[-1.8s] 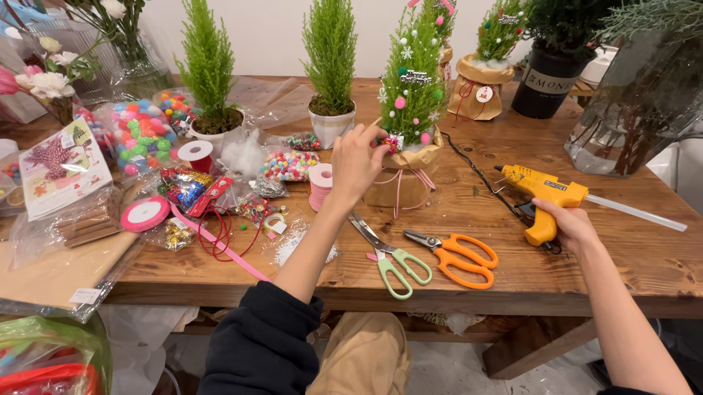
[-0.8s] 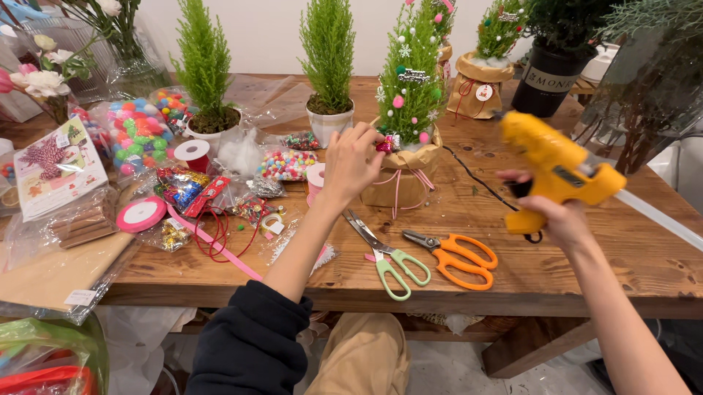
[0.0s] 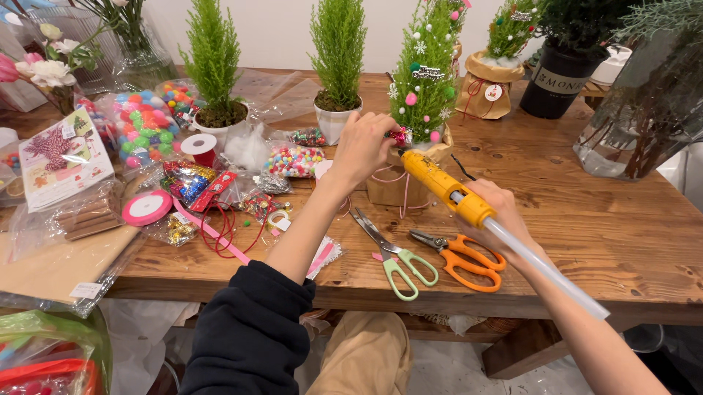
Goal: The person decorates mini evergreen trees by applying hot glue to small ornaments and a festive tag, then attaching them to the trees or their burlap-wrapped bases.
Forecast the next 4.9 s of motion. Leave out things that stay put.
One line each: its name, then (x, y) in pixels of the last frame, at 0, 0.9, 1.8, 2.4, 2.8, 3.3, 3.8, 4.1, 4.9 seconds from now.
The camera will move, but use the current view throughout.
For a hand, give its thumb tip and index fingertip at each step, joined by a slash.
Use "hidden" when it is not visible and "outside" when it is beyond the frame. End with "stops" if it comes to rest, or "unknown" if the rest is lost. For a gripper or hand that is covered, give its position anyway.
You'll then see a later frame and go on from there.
yellow hot glue gun: (448, 189) (441, 188) (450, 190) (449, 188) (448, 189) (516, 185) (597, 187) (583, 207) (585, 224)
left hand: (394, 142)/(397, 133) (397, 138)/(398, 132) (393, 149)/(394, 141) (393, 149)/(394, 144) (393, 150)/(394, 144) (397, 146)/(396, 145) (387, 147)/(393, 141) (390, 145)/(393, 145) (353, 124)/(359, 121)
right hand: (462, 211)/(458, 202) (456, 210)/(456, 200) (464, 211)/(463, 197) (464, 207)/(463, 195) (464, 208)/(462, 197) (508, 211)/(520, 187) (566, 186)/(570, 185) (561, 203)/(558, 205) (563, 198)/(561, 204)

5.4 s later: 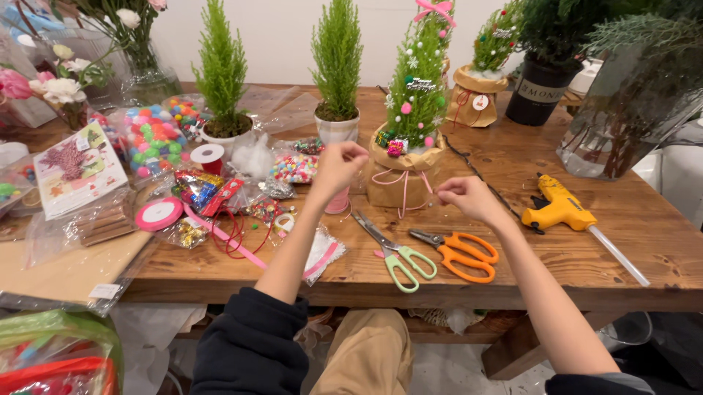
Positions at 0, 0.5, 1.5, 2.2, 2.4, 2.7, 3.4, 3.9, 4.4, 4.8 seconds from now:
clear packet of gift tags and twine: (79, 168) (79, 168) (64, 165) (243, 196) (363, 252) (453, 262) (484, 325) (461, 332) (446, 329) (437, 333)
left hand: (369, 159)/(369, 154) (201, 153)/(204, 152) (60, 198)/(37, 201) (181, 147)/(196, 122) (321, 161)/(323, 170) (345, 177)/(345, 168) (372, 246)/(373, 244) (363, 306)/(377, 297) (366, 308)/(375, 294) (386, 326)/(397, 301)
right hand: (439, 197)/(434, 193) (435, 212)/(429, 223) (348, 200)/(349, 214) (387, 232)/(370, 194) (409, 252)/(406, 224) (479, 272)/(481, 254) (511, 320)/(508, 310) (494, 309)/(487, 306) (488, 297)/(478, 303) (488, 302)/(473, 302)

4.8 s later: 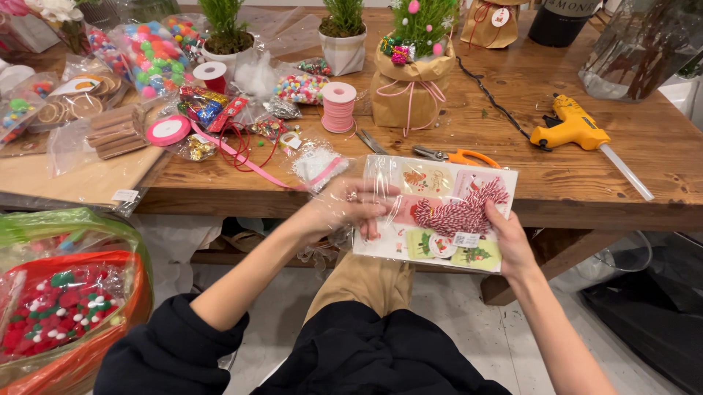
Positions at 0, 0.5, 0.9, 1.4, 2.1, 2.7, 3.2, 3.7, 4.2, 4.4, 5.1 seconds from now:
clear packet of gift tags and twine: (433, 213) (417, 253) (400, 260) (392, 268) (396, 262) (397, 254) (405, 210) (411, 183) (409, 194) (409, 197) (405, 209)
left hand: (385, 212)/(398, 194) (389, 242)/(396, 215) (383, 231)/(386, 223) (368, 243)/(370, 241) (376, 238)/(384, 224) (385, 228)/(395, 216) (400, 178)/(404, 169) (409, 145)/(414, 140) (381, 154)/(393, 144) (386, 183)/(393, 175) (384, 214)/(368, 219)
right hand: (487, 200)/(472, 202) (445, 241)/(429, 236) (388, 252)/(400, 238) (384, 264)/(390, 256) (394, 255)/(396, 245) (408, 219)/(406, 227) (427, 171)/(419, 174) (447, 142)/(434, 147) (442, 148)/(430, 151) (435, 149)/(424, 154) (414, 158)/(409, 172)

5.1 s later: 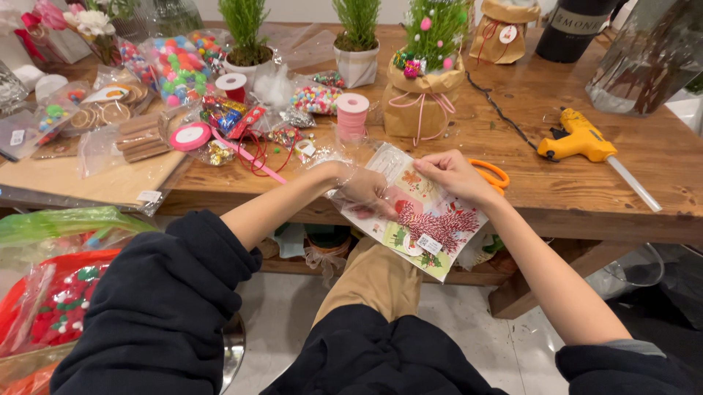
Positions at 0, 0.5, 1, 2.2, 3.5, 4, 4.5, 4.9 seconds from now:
clear packet of gift tags and twine: (411, 211) (453, 194) (456, 207) (376, 302) (370, 313) (369, 314) (375, 314) (375, 303)
green Christmas tree gift tag: hidden hidden hidden (350, 256) (305, 272) (273, 224) (400, 212) (446, 125)
left hand: (390, 214)/(375, 219) (414, 202)/(426, 202) (432, 223)/(438, 221) (332, 240)/(344, 236) (310, 262)/(314, 254) (265, 224)/(266, 209) (337, 228)/(312, 204) (349, 256)/(338, 252)
right hand: (419, 162)/(415, 175) (460, 145)/(453, 160) (460, 161)/(456, 174) (383, 259)/(374, 249) (370, 275)/(362, 261) (362, 276)/(357, 262) (395, 217)/(381, 215) (443, 130)/(438, 133)

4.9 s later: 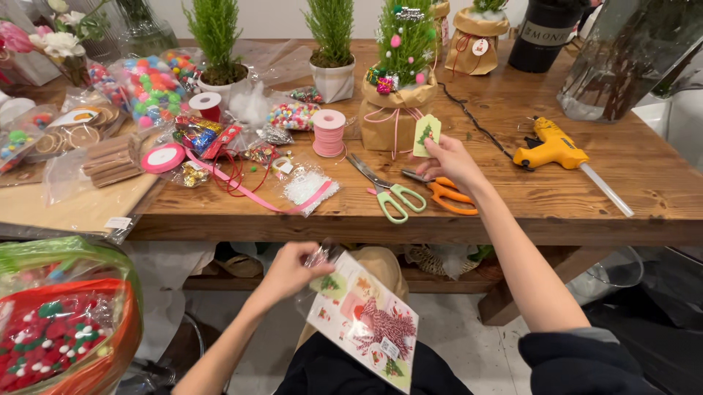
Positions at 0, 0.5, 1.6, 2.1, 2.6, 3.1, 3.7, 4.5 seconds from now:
clear packet of gift tags and twine: (362, 318) (353, 260) (331, 258) (335, 260) (342, 250) (365, 305) (364, 305) (262, 140)
green Christmas tree gift tag: (426, 135) (417, 130) (357, 237) (359, 236) (381, 226) (370, 277) (371, 284) (375, 147)
left hand: (335, 271)/(324, 267) (352, 193)/(352, 201) (324, 268)/(346, 249) (321, 254)/(328, 243) (331, 240)/(326, 237) (357, 265)/(352, 268) (336, 236)/(333, 243) (209, 114)/(211, 110)
right hand: (424, 140)/(419, 142) (417, 137)/(410, 138) (355, 242)/(346, 236) (356, 241)/(348, 237) (380, 232)/(370, 229) (373, 288)/(375, 290) (369, 293)/(370, 294) (379, 153)/(372, 148)

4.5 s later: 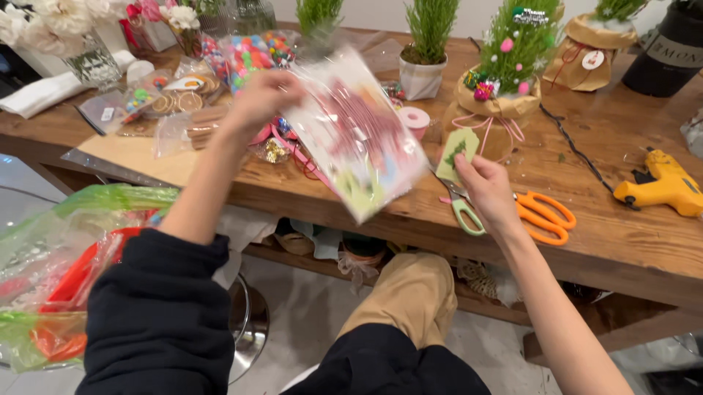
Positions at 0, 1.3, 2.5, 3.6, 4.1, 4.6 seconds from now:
clear packet of gift tags and twine: (349, 129) (314, 121) stops
green Christmas tree gift tag: (457, 154) (488, 253) (488, 256) (500, 236) (504, 249) (506, 257)
piece of red and white twine: hidden (463, 219) (464, 228) (474, 236) (448, 223) (421, 240)
left hand: (303, 97)/(305, 93) (492, 225)/(491, 220) (488, 240)/(488, 236) (494, 237)/(493, 236) (478, 225)/(477, 220) (494, 239)/(489, 239)
right hand: (460, 160)/(453, 154) (494, 240)/(481, 238) (496, 246)/(489, 237) (507, 240)/(498, 229) (520, 237)/(509, 229) (486, 247)/(488, 230)

